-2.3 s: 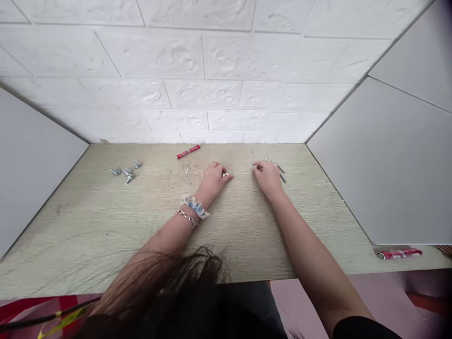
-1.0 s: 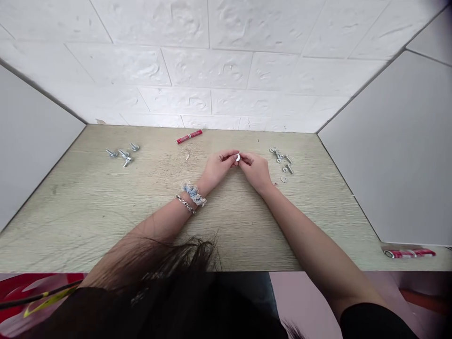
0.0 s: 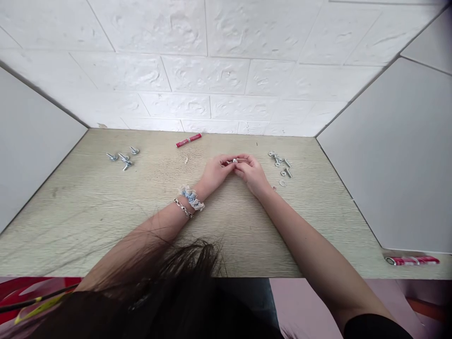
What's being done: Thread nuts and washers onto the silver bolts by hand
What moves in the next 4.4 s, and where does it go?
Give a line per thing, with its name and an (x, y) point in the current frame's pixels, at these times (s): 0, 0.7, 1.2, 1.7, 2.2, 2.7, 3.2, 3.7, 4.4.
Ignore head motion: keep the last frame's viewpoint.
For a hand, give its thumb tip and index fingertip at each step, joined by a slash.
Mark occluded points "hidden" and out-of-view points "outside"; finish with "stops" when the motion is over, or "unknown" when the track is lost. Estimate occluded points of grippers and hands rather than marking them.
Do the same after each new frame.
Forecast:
silver hex nut: (271, 153) (271, 153) hidden hidden hidden (253, 157) (248, 158) (236, 163) (235, 160)
left hand: (236, 164)/(240, 160) (235, 168)/(240, 167) (237, 166)/(241, 163) (235, 167)/(238, 165) (234, 168)/(239, 166) (237, 166)/(239, 169) (238, 170)/(239, 173) stops
right hand: (235, 164)/(237, 158) (233, 164)/(235, 159) (257, 155)/(253, 148) (264, 158)/(259, 156) (262, 158)/(255, 156) (258, 159)/(254, 160) (248, 160)/(246, 157) (237, 162)/(232, 161) (237, 161)/(231, 159)

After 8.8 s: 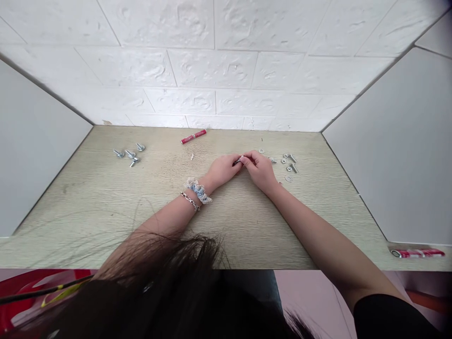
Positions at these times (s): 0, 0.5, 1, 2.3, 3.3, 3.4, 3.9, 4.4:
left hand: (243, 161)/(243, 167) (242, 161)/(242, 164) (240, 161)/(242, 159) (242, 162)/(244, 159) (246, 155)/(244, 154) (245, 155)/(240, 153) (245, 153)/(234, 164) (242, 151)/(235, 166)
right hand: (241, 158)/(240, 160) (241, 160)/(240, 156) (242, 160)/(238, 157) (243, 154)/(248, 166) (246, 152)/(246, 164) (245, 152)/(246, 164) (245, 153)/(244, 164) (242, 157)/(243, 160)

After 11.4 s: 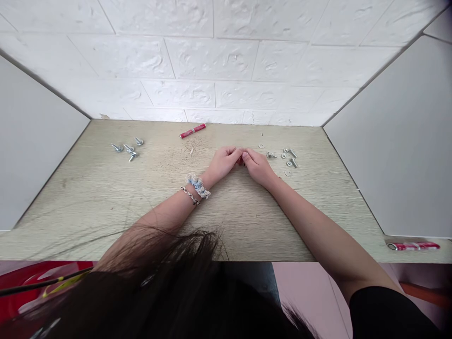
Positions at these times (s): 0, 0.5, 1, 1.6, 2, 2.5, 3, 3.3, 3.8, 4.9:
right hand: (241, 153)/(241, 162) (242, 152)/(241, 162) (242, 148)/(244, 164) (240, 151)/(241, 168) (239, 156)/(241, 167) (241, 157)/(238, 159) (243, 155)/(241, 150) (243, 153)/(240, 149) (245, 146)/(242, 158) (244, 146)/(244, 160)

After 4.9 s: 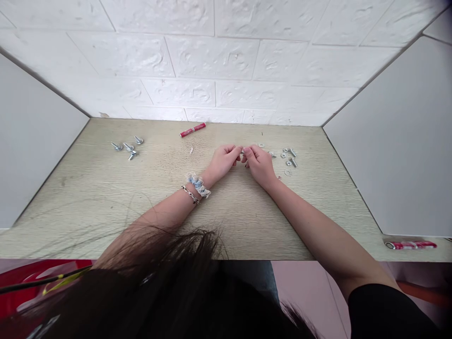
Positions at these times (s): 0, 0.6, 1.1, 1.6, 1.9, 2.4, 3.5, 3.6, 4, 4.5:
right hand: (244, 146)/(244, 160) (248, 147)/(242, 161) (242, 150)/(241, 162) (242, 152)/(240, 153) (242, 154)/(241, 152) (241, 154)/(241, 152) (241, 147)/(241, 162) (240, 148)/(240, 162) (239, 155)/(239, 154) (239, 155)/(236, 154)

